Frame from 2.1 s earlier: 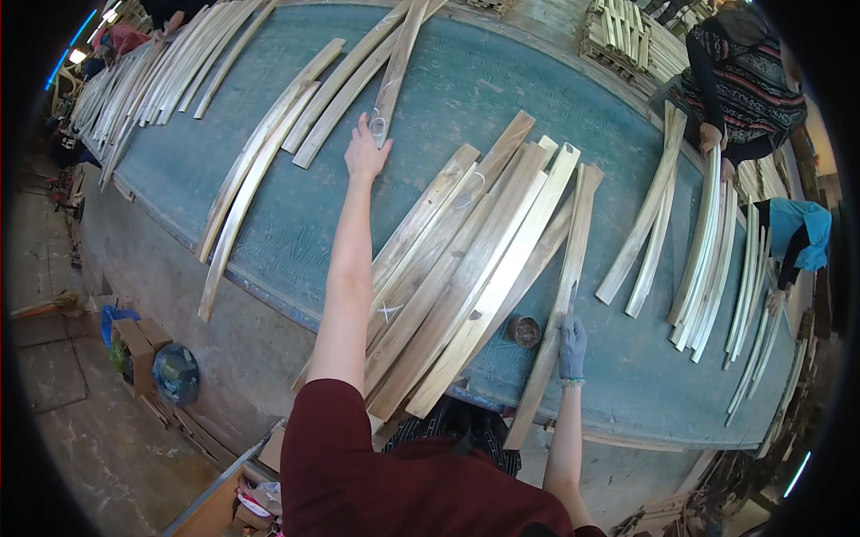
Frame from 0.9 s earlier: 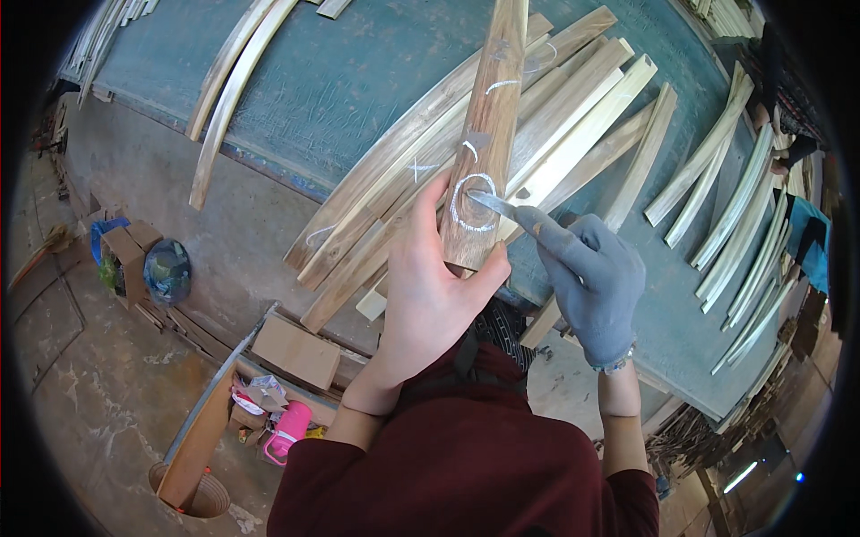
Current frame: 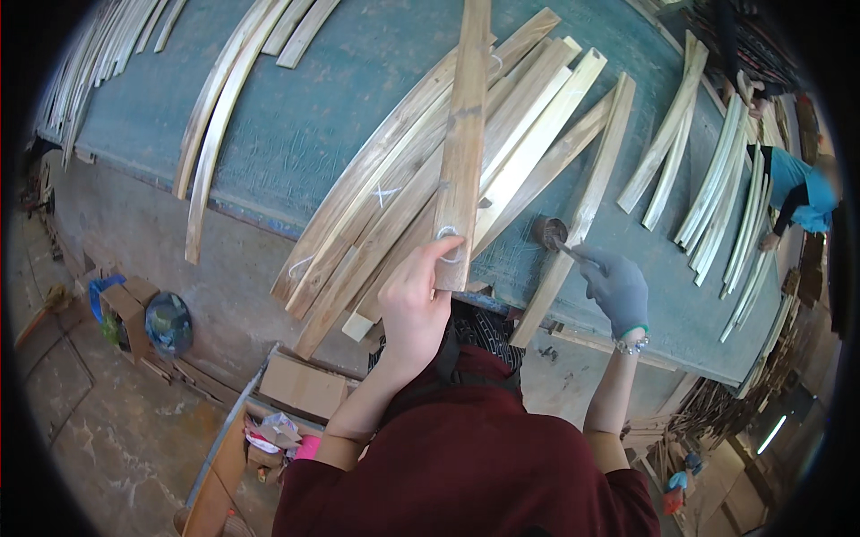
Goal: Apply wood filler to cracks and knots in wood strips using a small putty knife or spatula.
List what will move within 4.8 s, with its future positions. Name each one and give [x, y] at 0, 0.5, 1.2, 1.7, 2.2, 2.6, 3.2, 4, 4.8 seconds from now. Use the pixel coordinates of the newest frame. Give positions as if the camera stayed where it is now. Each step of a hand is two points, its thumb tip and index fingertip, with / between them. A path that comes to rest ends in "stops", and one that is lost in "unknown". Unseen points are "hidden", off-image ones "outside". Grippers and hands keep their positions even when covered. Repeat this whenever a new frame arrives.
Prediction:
small putty knife: [571, 251] [560, 241] [570, 212] [447, 220] [454, 209] [461, 211] [429, 199] [421, 209] [441, 200]
wood strip with chalk-circled knot: [466, 134] [432, 109] [423, 124] [413, 140] [411, 148] [409, 147] [413, 148] [404, 150] [402, 155]
left hand: [447, 277]/[458, 242] [425, 253]/[392, 251] [397, 262]/[372, 245] [404, 261]/[372, 245] [406, 262]/[368, 246] [395, 263]/[367, 255] [384, 262]/[359, 254] [377, 263]/[350, 252] [395, 264]/[354, 241]
right hand: [587, 262]/[577, 249] [569, 247]/[561, 241] [591, 248]/[584, 224] [472, 256]/[471, 228] [473, 245]/[472, 213] [469, 234]/[463, 204] [454, 236]/[452, 207] [453, 246]/[446, 216] [481, 233]/[465, 204]

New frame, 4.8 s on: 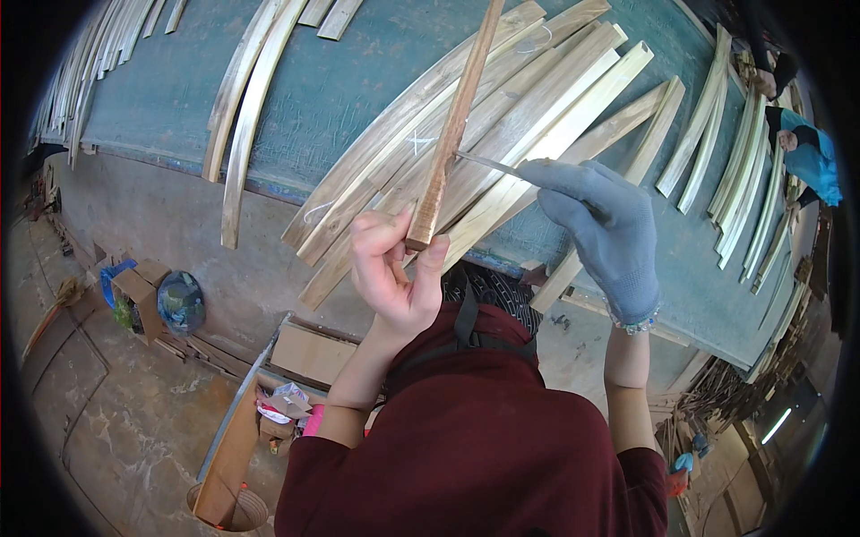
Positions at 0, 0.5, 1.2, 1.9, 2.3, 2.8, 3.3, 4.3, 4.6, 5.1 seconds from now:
small putty knife: [500, 166] [488, 201] [525, 207] [410, 185] [405, 181] [402, 178] [483, 68] [608, 229] [599, 246] [622, 221]
wood strip with chalk-circled knot: [458, 114] [460, 113] [475, 112] [405, 104] [406, 102] [405, 102] [463, 73] outside stops
wood strip with chalk-marked edge knot: [642, 158] [642, 158] [642, 158] [642, 158] [642, 158] [642, 158] [642, 158] [642, 158] [627, 196] [620, 191]
bundle of curved wood strips: [484, 134] [484, 134] [484, 134] [484, 134] [484, 134] [484, 134] [484, 134] [484, 134] [484, 134] [516, 134]
left hand: [450, 238]/[403, 213] [450, 240]/[411, 216] [431, 251]/[451, 237] [350, 225]/[323, 221] [349, 223]/[323, 221] [344, 227]/[327, 222] [387, 226]/[367, 224] [397, 57]/[389, 77] [413, 59]/[406, 83] [464, 130]/[425, 91]
right hand: [544, 206]/[529, 172] [529, 235]/[522, 201] [565, 244]/[552, 216] [457, 227]/[443, 192] [453, 227]/[440, 194] [447, 227]/[431, 191] [478, 99]/[450, 109] [585, 231]/[598, 216] [573, 235]/[605, 236] [586, 224]/[582, 202]

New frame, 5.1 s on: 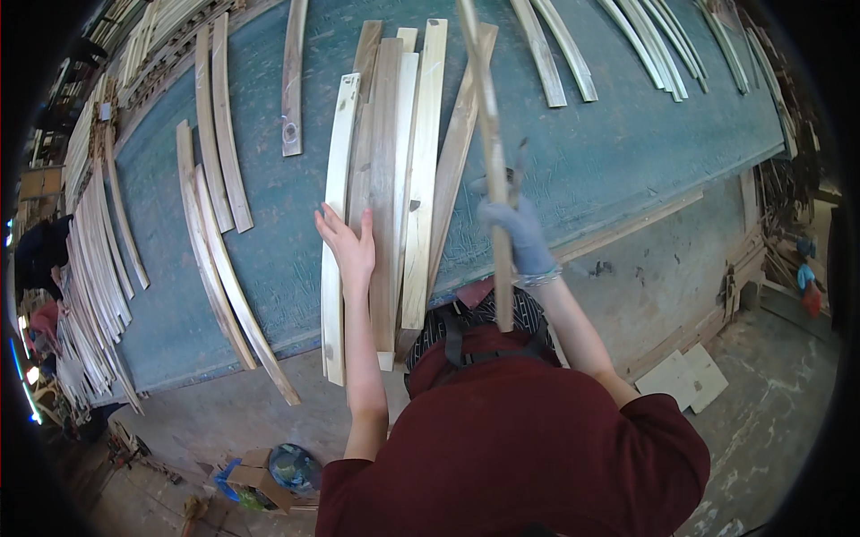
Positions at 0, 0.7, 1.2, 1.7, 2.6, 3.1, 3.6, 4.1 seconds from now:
small putty knife: [517, 175] [472, 181] [448, 185] [397, 235] [510, 144] [522, 150] [461, 198] [382, 265]
small cup of wood filler: [505, 181] [505, 181] [505, 181] [505, 181] [489, 188] [437, 230] stops
wood strip with chalk-marked edge knot: [493, 154] [400, 177] [400, 177] [365, 196] [353, 220] [354, 232] [377, 253] [387, 281]
bundle of curved wood strips: [386, 195] [377, 196] [381, 190] [343, 216] [331, 234] [328, 285] stops
left hand: [370, 214]/[325, 209] [379, 283]/[363, 281] [311, 204]/[337, 212] [305, 270]/[302, 253] [323, 300]/[281, 284] [363, 345]/[339, 324] [385, 362]/[414, 356] [389, 375]/[429, 372]
right hand: [487, 207]/[478, 191] [522, 216]/[503, 216] [443, 173]/[425, 186] [385, 228]/[381, 246] [508, 179]/[496, 154] [508, 161]/[492, 166] [449, 225]/[436, 206] [407, 273]/[392, 259]

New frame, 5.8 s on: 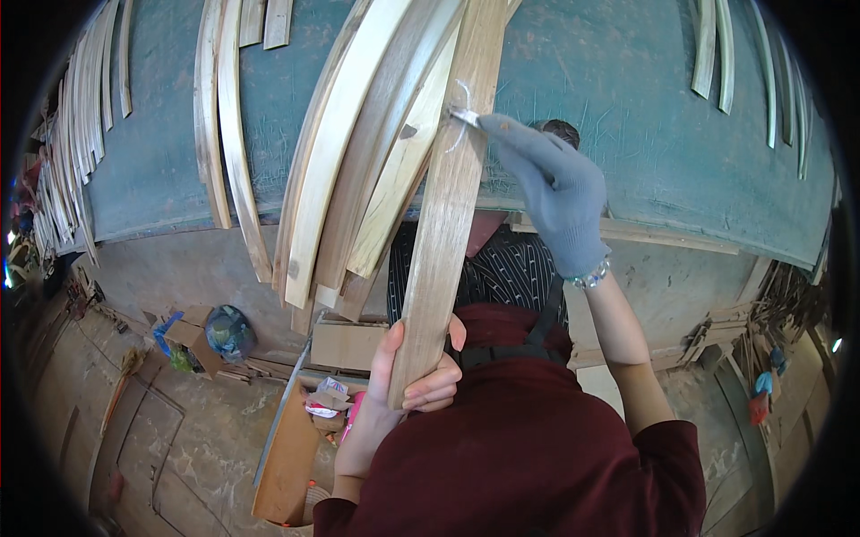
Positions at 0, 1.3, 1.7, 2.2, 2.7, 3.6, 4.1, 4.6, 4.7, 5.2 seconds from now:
small putty knife: [470, 118] [471, 115] [471, 118] [469, 120] [462, 136] [624, 153] [580, 106] [584, 102] stops
wood strip with chalk-marked edge knot: hidden [430, 185] [429, 180] [415, 180] [402, 171] [410, 107] [421, 88] [326, 144] [330, 143] [259, 49]
right hand: [512, 155]/[501, 124] [516, 154]/[497, 121] [502, 161]/[491, 128] [500, 167]/[496, 133] [495, 185]/[490, 145] [592, 164]/[601, 146] [542, 141]/[573, 107] [544, 138]/[570, 110] stops

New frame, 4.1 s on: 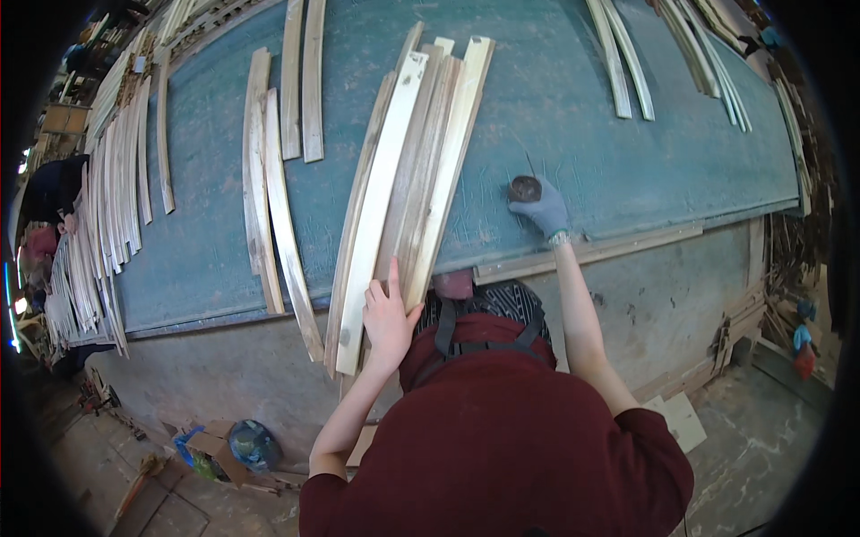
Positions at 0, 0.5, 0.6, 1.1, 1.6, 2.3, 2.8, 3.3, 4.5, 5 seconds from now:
small putty knife: [532, 170] [534, 166] [538, 166] [536, 166] [546, 166] [559, 178] [523, 182] [484, 188] [281, 259] [138, 369]
small cup of wood filler: [524, 192] [526, 188] [530, 189] [529, 189] [534, 191] [545, 196] [521, 222] [465, 201] [261, 323] [142, 406]
wood strip with chalk-marked edge knot: [425, 181] [375, 219] [379, 217] [339, 156] [293, 69] [305, 89] [305, 89] [305, 89] hidden hidden
bundle of curved wood strips: [407, 195] [407, 195] [407, 195] [407, 195] [407, 195] [406, 189] [410, 182] [406, 161] [217, 319] [128, 414]
left hand: [416, 305]/[389, 259] [360, 285]/[382, 273] [357, 269]/[392, 265] [351, 275]/[349, 237] [334, 180]/[317, 175] [346, 192]/[364, 198] [340, 186]/[363, 197] unknown
right hand: [513, 205]/[528, 173] [514, 203]/[527, 176] [517, 204]/[530, 177] [518, 203]/[530, 177] [530, 208]/[550, 173] [524, 201]/[547, 185] [498, 223]/[515, 209] [467, 219]/[462, 192] [294, 345]/[280, 295] [164, 410]/[153, 384]

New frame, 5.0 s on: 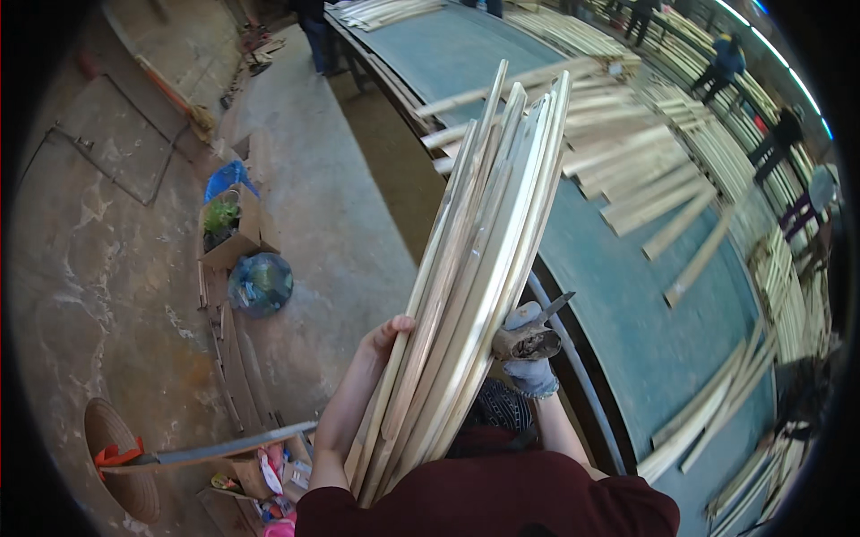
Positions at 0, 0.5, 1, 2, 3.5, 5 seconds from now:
small putty knife: [555, 306] [376, 108] [395, 59] hidden [410, 45] [434, 63]
small cup of wood filler: [525, 344] [355, 125] [376, 62] [413, 48] [430, 65] [430, 65]
bundle of curved wood strips: [464, 275] [314, 100] [356, 51] [403, 46] stops
pale curved wood strip: hidden hidden hidden hidden [403, 35] [433, 59]
right hand: [502, 366]/[516, 318] [344, 146]/[356, 125] [365, 71]/[380, 67] [407, 53]/[413, 53] [402, 42]/[402, 47] [424, 62]/[429, 67]

